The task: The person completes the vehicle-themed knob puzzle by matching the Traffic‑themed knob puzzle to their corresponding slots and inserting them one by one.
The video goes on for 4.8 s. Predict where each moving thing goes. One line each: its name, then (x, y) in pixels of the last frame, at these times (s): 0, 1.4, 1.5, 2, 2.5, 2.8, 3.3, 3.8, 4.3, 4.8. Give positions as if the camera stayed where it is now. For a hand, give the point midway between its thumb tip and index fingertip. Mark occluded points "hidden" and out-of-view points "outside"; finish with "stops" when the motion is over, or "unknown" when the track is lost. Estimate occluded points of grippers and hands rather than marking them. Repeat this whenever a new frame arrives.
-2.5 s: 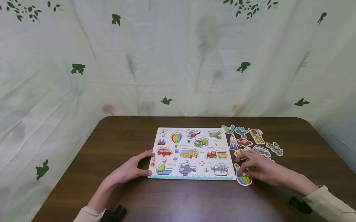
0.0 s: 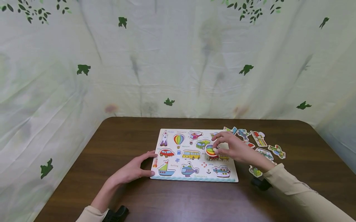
rainbow hot-air balloon puzzle piece: (212, 151) (191, 137) (189, 137) (184, 137) (178, 139) stops
right hand: (209, 152) (186, 138) (185, 138) (180, 137) (173, 138) (173, 138) (173, 139) (173, 140) (173, 140) (177, 136)

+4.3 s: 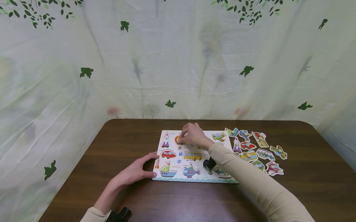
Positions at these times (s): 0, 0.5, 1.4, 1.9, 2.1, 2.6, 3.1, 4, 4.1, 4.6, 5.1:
white and purple rocket puzzle piece: (237, 146) (237, 146) (237, 146) (237, 146) (237, 146) (237, 146) (237, 146) (237, 146) (237, 146) (235, 144) (229, 140)
right hand: (174, 141) (178, 137) (198, 130) (210, 132) (215, 133) (225, 140) (232, 143) (232, 145) (232, 145) (229, 142) (224, 140)

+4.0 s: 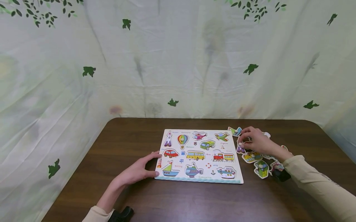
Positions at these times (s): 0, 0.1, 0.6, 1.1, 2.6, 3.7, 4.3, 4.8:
white and purple rocket puzzle piece: (241, 146) (241, 146) (239, 144) (233, 141) (204, 134) (184, 135) (174, 135) (170, 139)
right hand: (235, 145) (235, 145) (233, 142) (227, 139) (199, 133) (178, 134) (169, 134) (165, 135)

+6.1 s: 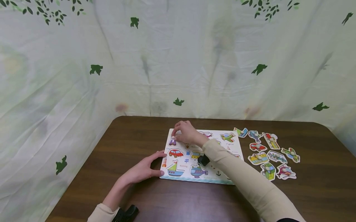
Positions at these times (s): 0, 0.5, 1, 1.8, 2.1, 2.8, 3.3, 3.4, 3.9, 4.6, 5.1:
right hand: (168, 138) (171, 136) (183, 134) (208, 135) (217, 132) (235, 133) (237, 132) (237, 133) (238, 132) (237, 133) (234, 138)

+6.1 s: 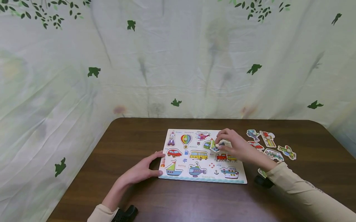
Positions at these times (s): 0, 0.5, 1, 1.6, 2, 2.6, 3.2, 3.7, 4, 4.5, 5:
sailboat puzzle piece: (215, 147) (206, 152) (196, 154) (183, 161) (175, 167) stops
right hand: (212, 148) (203, 153) (192, 154) (179, 162) (172, 167) (167, 168) (167, 170) (169, 169) (170, 165) (180, 159) (198, 158)

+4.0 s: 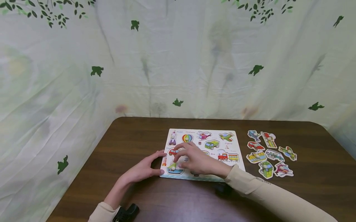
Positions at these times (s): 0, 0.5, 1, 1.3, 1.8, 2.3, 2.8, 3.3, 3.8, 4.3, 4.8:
right hand: (171, 164) (182, 158) (200, 158) (214, 158) (236, 157) (258, 159) (267, 164) (261, 165) (258, 172) (258, 173) (257, 170)

